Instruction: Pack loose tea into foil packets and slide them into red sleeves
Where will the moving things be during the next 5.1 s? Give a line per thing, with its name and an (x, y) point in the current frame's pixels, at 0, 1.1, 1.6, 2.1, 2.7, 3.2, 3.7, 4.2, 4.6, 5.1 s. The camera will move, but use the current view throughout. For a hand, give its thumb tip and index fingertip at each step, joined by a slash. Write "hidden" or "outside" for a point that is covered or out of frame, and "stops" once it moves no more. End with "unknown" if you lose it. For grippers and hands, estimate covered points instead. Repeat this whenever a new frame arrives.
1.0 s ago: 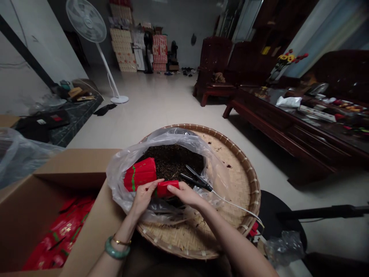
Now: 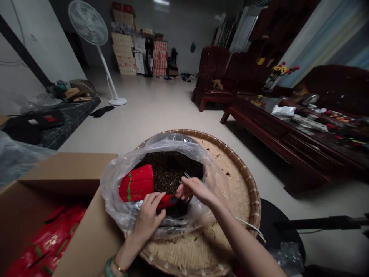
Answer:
red foil tea packet: (165, 202) (156, 203) (156, 202) (156, 203) (155, 202) (158, 202) (163, 202) (165, 204) stops
handful of loose tea leaves: hidden hidden hidden (165, 173) (174, 176) (178, 181) (177, 188) (184, 190) (182, 185) (176, 185)
left hand: (160, 206)/(166, 193) (158, 203)/(154, 194) (159, 203)/(155, 192) (158, 203)/(154, 192) (160, 202)/(155, 192) (161, 202)/(153, 188) (158, 200)/(162, 196) (163, 201)/(168, 200) (167, 201)/(170, 203) (168, 200)/(170, 200)
right hand: (179, 178)/(174, 190) (162, 174)/(160, 166) (163, 174)/(162, 166) (163, 178)/(161, 169) (178, 170)/(174, 169) (180, 172)/(175, 169) (179, 179)/(176, 176) (182, 180)/(180, 178) (188, 173)/(182, 172) (184, 172)/(177, 171)

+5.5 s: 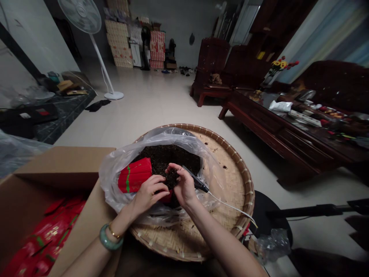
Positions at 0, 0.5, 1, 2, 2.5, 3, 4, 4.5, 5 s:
left hand: (168, 190)/(168, 192) (167, 190)/(168, 192) (166, 190)/(167, 191) (167, 193)/(169, 193) (166, 194)/(169, 195) (163, 190)/(167, 190) (162, 196)/(165, 196) stops
right hand: (177, 173)/(172, 166) (175, 185)/(169, 176) (173, 190)/(163, 186) (175, 191)/(168, 191) (174, 191)/(170, 194) (176, 196)/(170, 194) (172, 183)/(169, 184) (166, 196)/(166, 194) (168, 195)/(166, 193)

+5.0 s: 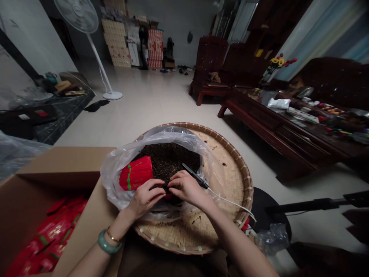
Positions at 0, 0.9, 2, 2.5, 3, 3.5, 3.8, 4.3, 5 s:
red foil tea packet: (168, 195) (167, 194) (166, 194) (164, 194) (168, 183) (172, 187) (171, 187) (174, 188) (172, 191)
left hand: (162, 193)/(165, 193) (161, 192)/(164, 191) (161, 193)/(166, 191) (161, 191)/(163, 186) (168, 197)/(169, 190) (171, 197)/(173, 186) (172, 198)/(173, 187) (179, 197)/(177, 191) (182, 194)/(179, 190)
right hand: (169, 191)/(166, 189) (170, 183)/(167, 185) (169, 185)/(166, 183) (167, 193)/(165, 192) (179, 176)/(180, 183) (176, 189)/(175, 186) (177, 187)/(177, 188) (172, 181)/(174, 173) (169, 176)/(176, 182)

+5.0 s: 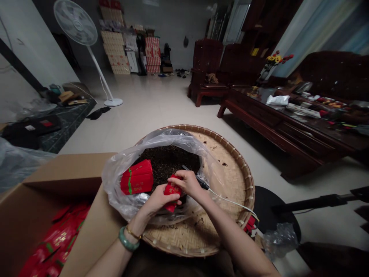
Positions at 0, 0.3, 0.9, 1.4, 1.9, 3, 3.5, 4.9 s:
red foil tea packet: (172, 193) (174, 196) (170, 195) (170, 198) (168, 194) (163, 200) stops
left hand: (181, 196)/(179, 192) (180, 204)/(176, 198) (177, 200)/(175, 191) (173, 202)/(176, 191) (175, 199)/(173, 189) (171, 203)/(171, 195) (166, 200)/(171, 194) (169, 201)/(170, 195)
right hand: (168, 178)/(175, 184) (166, 179)/(175, 184) (181, 190)/(172, 193) (174, 195)/(174, 197) (178, 188)/(179, 191) (171, 202)/(166, 194) (173, 205)/(170, 206) (172, 198)/(175, 199)

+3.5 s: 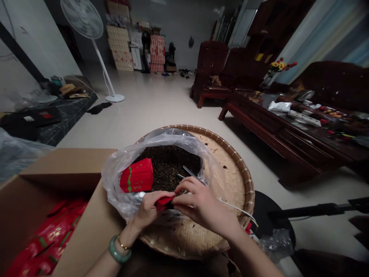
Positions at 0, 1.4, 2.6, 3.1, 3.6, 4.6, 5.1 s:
red foil tea packet: (164, 202) (164, 200) (167, 200) (167, 199) (167, 198) (168, 206) (167, 195)
left hand: (166, 200)/(172, 195) (169, 201)/(170, 195) (174, 203)/(173, 196) (174, 203)/(172, 195) (174, 202)/(172, 195) (177, 204)/(174, 195) (176, 193)/(173, 190)
right hand: (175, 206)/(172, 207) (172, 198)/(175, 200) (176, 192)/(172, 192) (180, 174)/(178, 163) (177, 188)/(175, 189) (163, 188)/(167, 192) (192, 186)/(190, 173)

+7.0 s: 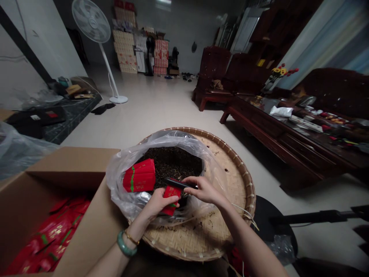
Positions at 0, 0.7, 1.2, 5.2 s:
black handheld heat sealer: (182, 185) (184, 183) (198, 177) (204, 211)
left hand: (180, 197)/(178, 195) (180, 195)/(179, 194) (179, 196)/(176, 194) (109, 246)/(89, 226)
right hand: (184, 190)/(180, 184) (186, 189)/(182, 183) (199, 178)/(199, 172) unknown

